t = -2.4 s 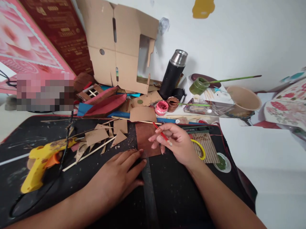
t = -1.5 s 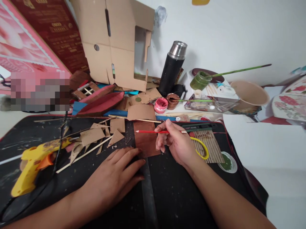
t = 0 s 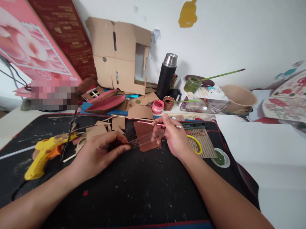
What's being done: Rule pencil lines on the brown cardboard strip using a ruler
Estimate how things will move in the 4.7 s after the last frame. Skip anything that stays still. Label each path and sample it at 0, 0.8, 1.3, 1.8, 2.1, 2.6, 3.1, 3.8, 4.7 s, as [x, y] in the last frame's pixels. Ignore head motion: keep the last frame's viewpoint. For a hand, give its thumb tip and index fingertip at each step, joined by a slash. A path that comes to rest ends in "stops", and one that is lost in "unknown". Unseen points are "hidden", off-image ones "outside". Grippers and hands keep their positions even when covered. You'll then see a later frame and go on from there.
red pencil: [165, 125] [183, 114] [202, 108] [208, 106] [195, 109] [173, 123] [164, 126] [167, 126] [159, 129]
clear plastic ruler: [142, 140] [143, 137] [165, 140] [170, 147] [168, 148] [155, 138] [150, 138] [150, 141] [141, 142]
left hand: [130, 145]/[125, 146] [133, 131]/[133, 128] [152, 142]/[144, 150] [156, 146]/[162, 143] [153, 148]/[157, 149] [138, 136]/[134, 141] [141, 149]/[140, 137] [132, 152]/[137, 146] [123, 169]/[135, 160]
right hand: [161, 113]/[153, 125] [176, 105]/[172, 112] [198, 95]/[191, 105] [202, 94]/[194, 104] [185, 102]/[183, 111] [163, 121]/[160, 124] [157, 125]/[157, 127] [158, 123]/[155, 125] [153, 127]/[149, 130]

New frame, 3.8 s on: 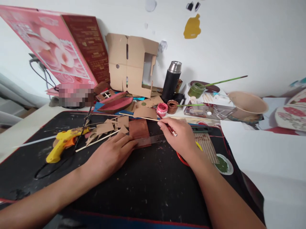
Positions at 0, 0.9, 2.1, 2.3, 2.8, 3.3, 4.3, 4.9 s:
red pencil: [168, 127] [160, 129] [157, 135] stops
clear plastic ruler: [151, 140] [142, 140] stops
left hand: [134, 148]/[139, 144] [124, 163]/[136, 156] [130, 156]/[135, 155] stops
right hand: [159, 123]/[157, 125] [154, 127]/[151, 129] [155, 144]/[150, 139] [155, 144]/[150, 139] [157, 144]/[152, 138] stops

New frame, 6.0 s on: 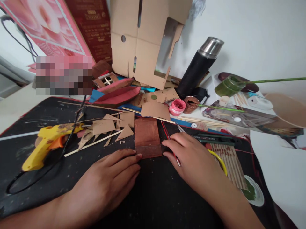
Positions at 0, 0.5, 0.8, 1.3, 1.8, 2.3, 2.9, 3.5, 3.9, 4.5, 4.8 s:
left hand: [136, 171]/[142, 169] [136, 172]/[142, 169] [136, 172]/[141, 170] [135, 173]/[141, 170] [135, 174]/[140, 171] [135, 174]/[140, 171] [132, 177]/[141, 173] [136, 174]/[144, 173] [137, 173]/[143, 171] [134, 162]/[140, 156] [135, 163]/[140, 161]
right hand: [168, 151]/[163, 148] [167, 151]/[163, 148] [167, 150]/[163, 148] [167, 151]/[163, 149] [168, 150]/[163, 150] [168, 150]/[163, 150] [170, 151]/[165, 150] [168, 153]/[163, 149] [167, 154]/[163, 152] [168, 157]/[162, 155] [166, 157]/[160, 153]

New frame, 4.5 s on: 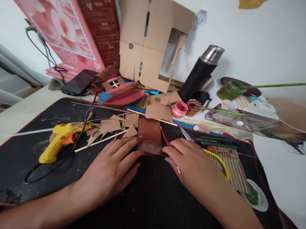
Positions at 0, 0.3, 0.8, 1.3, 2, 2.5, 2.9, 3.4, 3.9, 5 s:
left hand: [138, 159]/[144, 154] [139, 161]/[144, 159] [147, 169]/[157, 157] [143, 161]/[149, 157] [138, 159]/[141, 162] [135, 161]/[141, 161] [135, 161]/[140, 161] [136, 163]/[142, 163] [135, 164]/[142, 164] [135, 166]/[142, 168]
right hand: [170, 157]/[164, 155] [169, 157]/[163, 153] [168, 155]/[163, 152] [165, 155]/[164, 155] [164, 155]/[164, 154] [168, 154]/[162, 151] [166, 156]/[160, 154] [166, 157]/[160, 152] [173, 156]/[163, 154] [177, 159]/[162, 156]

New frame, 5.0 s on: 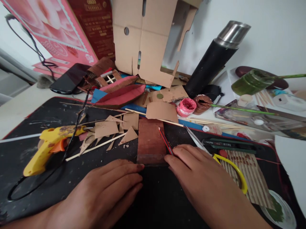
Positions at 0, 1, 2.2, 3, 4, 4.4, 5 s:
red pencil: [171, 152] [171, 152] [170, 151] [171, 151] [175, 155] [205, 174] [203, 170]
clear plastic ruler: [154, 160] [154, 160] [154, 161] [154, 160] [154, 162] [156, 166] [156, 165]
right hand: [185, 168]/[167, 163] [185, 168]/[168, 164] [182, 168]/[165, 162] [174, 165]/[164, 160] [171, 163]/[162, 156] [188, 163]/[182, 168] [178, 156]/[177, 168]

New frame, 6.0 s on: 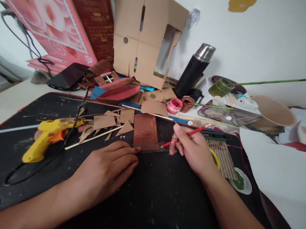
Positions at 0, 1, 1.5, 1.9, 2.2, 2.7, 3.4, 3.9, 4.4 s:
red pencil: [186, 135] [183, 136] [181, 138] stops
right hand: [172, 122]/[172, 143] [168, 126]/[169, 142] [166, 129]/[164, 144] [165, 129]/[164, 145] [166, 127]/[164, 144] [164, 129]/[162, 143] stops

